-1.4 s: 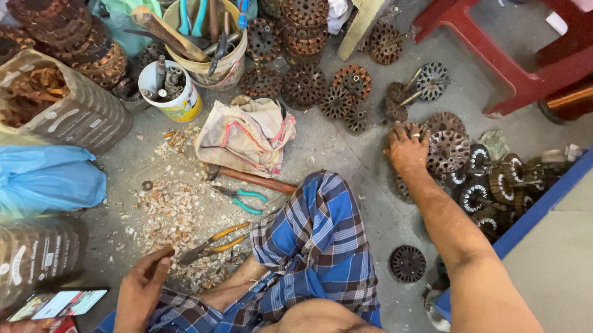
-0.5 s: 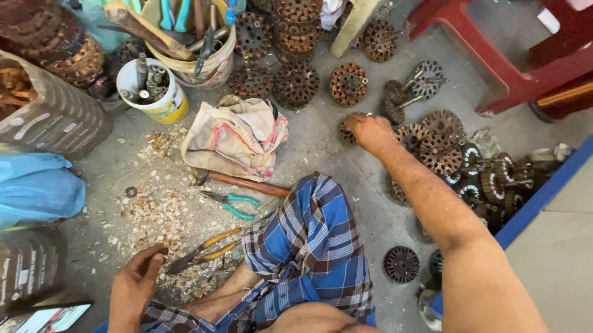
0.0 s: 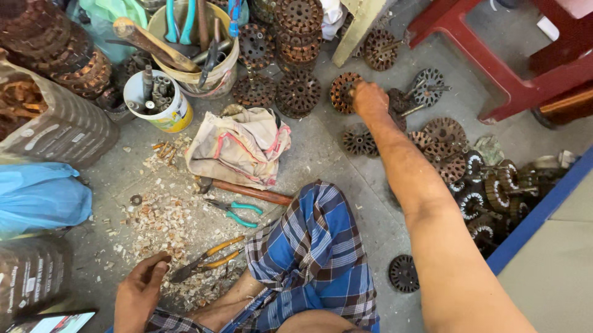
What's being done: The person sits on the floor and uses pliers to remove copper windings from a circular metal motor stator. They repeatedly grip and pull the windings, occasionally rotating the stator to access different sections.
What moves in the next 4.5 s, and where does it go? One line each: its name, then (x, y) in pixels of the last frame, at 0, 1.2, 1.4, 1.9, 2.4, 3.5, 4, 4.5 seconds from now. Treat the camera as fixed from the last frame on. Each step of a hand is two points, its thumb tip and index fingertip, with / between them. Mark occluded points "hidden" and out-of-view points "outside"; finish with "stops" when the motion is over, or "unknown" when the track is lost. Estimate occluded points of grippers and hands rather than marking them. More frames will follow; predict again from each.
copper-wound motor stator with shaft: (347, 93) (220, 313) (222, 319) (215, 317) outside outside outside outside
left hand: (163, 264)/(164, 255) (225, 299)/(210, 283) (219, 303)/(212, 286) (218, 312)/(208, 284) (215, 326)/(192, 304) outside outside outside/(175, 299)
right hand: (348, 91)/(357, 86) (262, 263)/(243, 241) (254, 260)/(242, 244) (248, 254)/(236, 237) (251, 272)/(232, 253) (253, 293)/(243, 292) (246, 321)/(231, 293) (241, 311)/(235, 291)

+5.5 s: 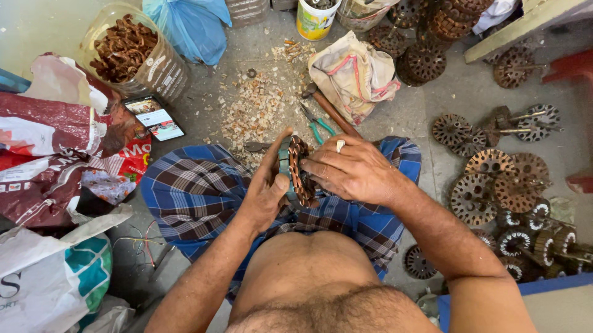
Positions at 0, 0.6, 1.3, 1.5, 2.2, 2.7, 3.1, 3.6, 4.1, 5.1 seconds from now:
copper-wound motor stator with shaft: (298, 171) (298, 176) (275, 167) (261, 156) (272, 148) (279, 149) (275, 146) (261, 132) (267, 134) (258, 134)
teal-handled pliers: (316, 123) (316, 123) (316, 123) (316, 123) (316, 123) (316, 123) (316, 123) (316, 123) (315, 122) (327, 152)
left hand: (281, 182)/(290, 133) (281, 164)/(292, 140) (266, 155)/(265, 135) (245, 132)/(258, 125) (258, 122)/(258, 120) (261, 123)/(259, 119) (256, 124)/(258, 122) (233, 122)/(264, 113) (234, 122)/(270, 113) (241, 124)/(250, 109)
right hand: (317, 178)/(302, 162) (322, 186)/(303, 165) (343, 149)/(334, 122) (285, 119)/(275, 98) (170, 119)/(164, 112) (168, 118)/(166, 110) (169, 116)/(147, 95) (319, 129)/(325, 121) (315, 134)/(324, 120) (322, 148)/(319, 144)

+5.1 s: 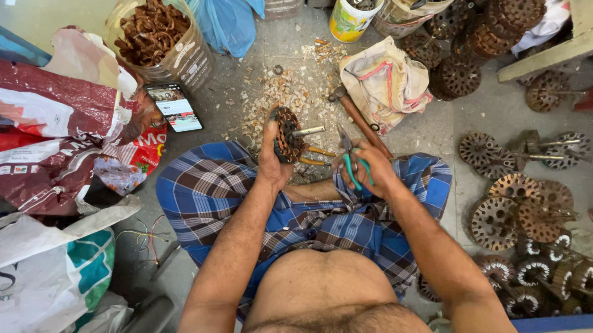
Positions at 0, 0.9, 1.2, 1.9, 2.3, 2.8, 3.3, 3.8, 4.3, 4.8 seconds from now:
copper-wound motor stator with shaft: (286, 135) (300, 137) (306, 141) (308, 145) (305, 147) (320, 146) (322, 152) (323, 153) (319, 150) (316, 162)
teal-handled pliers: (353, 160) (334, 156) (337, 173) (332, 177) (332, 162) (357, 163) (358, 166) (357, 170) (374, 174) (372, 193)
left hand: (272, 124)/(279, 107) (297, 131)/(299, 107) (306, 138)/(312, 113) (304, 140)/(318, 118) (287, 126)/(310, 120) (300, 133)/(327, 116) (304, 143)/(329, 130) (306, 137)/(329, 124) (302, 135)/(320, 117) (286, 140)/(320, 139)
right hand: (350, 156)/(345, 150) (330, 165)/(347, 171) (338, 166)/(345, 188) (335, 174)/(342, 194) (331, 175)/(345, 166) (361, 171)/(366, 167) (367, 173)/(372, 172) (353, 183)/(364, 173) (367, 185)/(380, 178) (367, 207)/(379, 198)

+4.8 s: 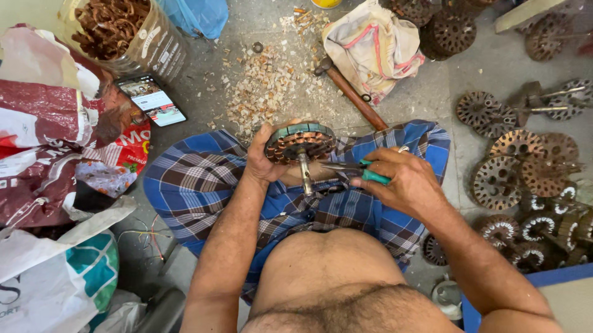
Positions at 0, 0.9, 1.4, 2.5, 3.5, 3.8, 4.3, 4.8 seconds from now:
copper-wound motor stator with shaft: (299, 143) (304, 149) (298, 128) (304, 135) (303, 137) (309, 173) (301, 141) (305, 135)
teal-handled pliers: (359, 170) (357, 180) (342, 160) (339, 159) (338, 161) (345, 199) (343, 162) (343, 165)
left hand: (265, 123)/(302, 118) (270, 139)/(310, 129) (274, 121)/(297, 103) (290, 126)/(302, 92) (297, 127)/(305, 99) (293, 160)/(333, 139) (292, 126)/(303, 108) (312, 144)/(307, 105)
right hand: (355, 185)/(368, 174) (352, 193)/(370, 187) (338, 172)/(349, 176) (336, 168)/(343, 181) (335, 166)/(345, 185) (342, 185)/(366, 205) (337, 172)/(357, 176) (335, 172)/(353, 181)

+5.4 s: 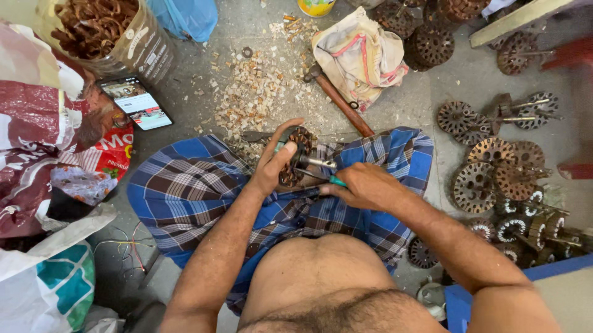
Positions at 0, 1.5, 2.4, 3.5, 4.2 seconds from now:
copper-wound motor stator with shaft: (294, 155) (299, 141) (288, 146) (279, 139) (275, 134)
teal-handled pliers: (330, 179) (334, 173) (325, 173) (376, 164) (339, 140)
thin copper wire strand: hidden hidden hidden (358, 130) (308, 135)
left hand: (292, 146)/(303, 119) (305, 152)/(302, 111) (282, 140)/(291, 109) (251, 121)/(277, 104) (245, 115)/(272, 111)
right hand: (325, 191)/(346, 190) (327, 178)/(334, 193) (319, 178)/(330, 192) (365, 173)/(369, 179) (329, 146)/(340, 131)

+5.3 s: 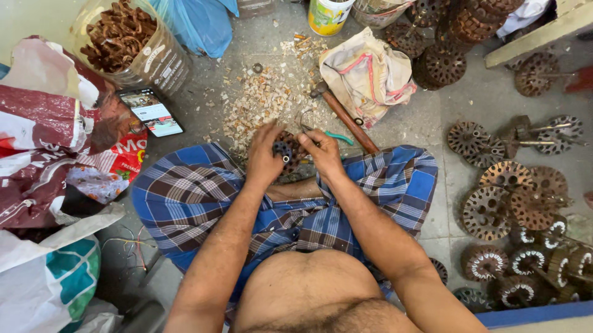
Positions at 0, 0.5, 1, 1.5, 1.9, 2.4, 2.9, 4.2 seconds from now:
thin copper wire strand: (301, 137) (306, 137) (316, 133) (315, 130) (403, 85) (274, 127) (282, 127) (284, 119)
left hand: (275, 154)/(280, 127) (304, 148)/(300, 140) (308, 154)/(303, 148) (311, 155)/(309, 149) (310, 164)/(307, 157) (288, 129)/(283, 132) (277, 128)/(274, 129) (277, 122)/(275, 120)
right hand: (302, 138)/(298, 138) (308, 128)/(304, 131) (316, 121)/(319, 127) (314, 125)/(312, 131) (429, 61)/(418, 64) (306, 169)/(309, 155) (322, 145)/(323, 142) (307, 131)/(309, 126)

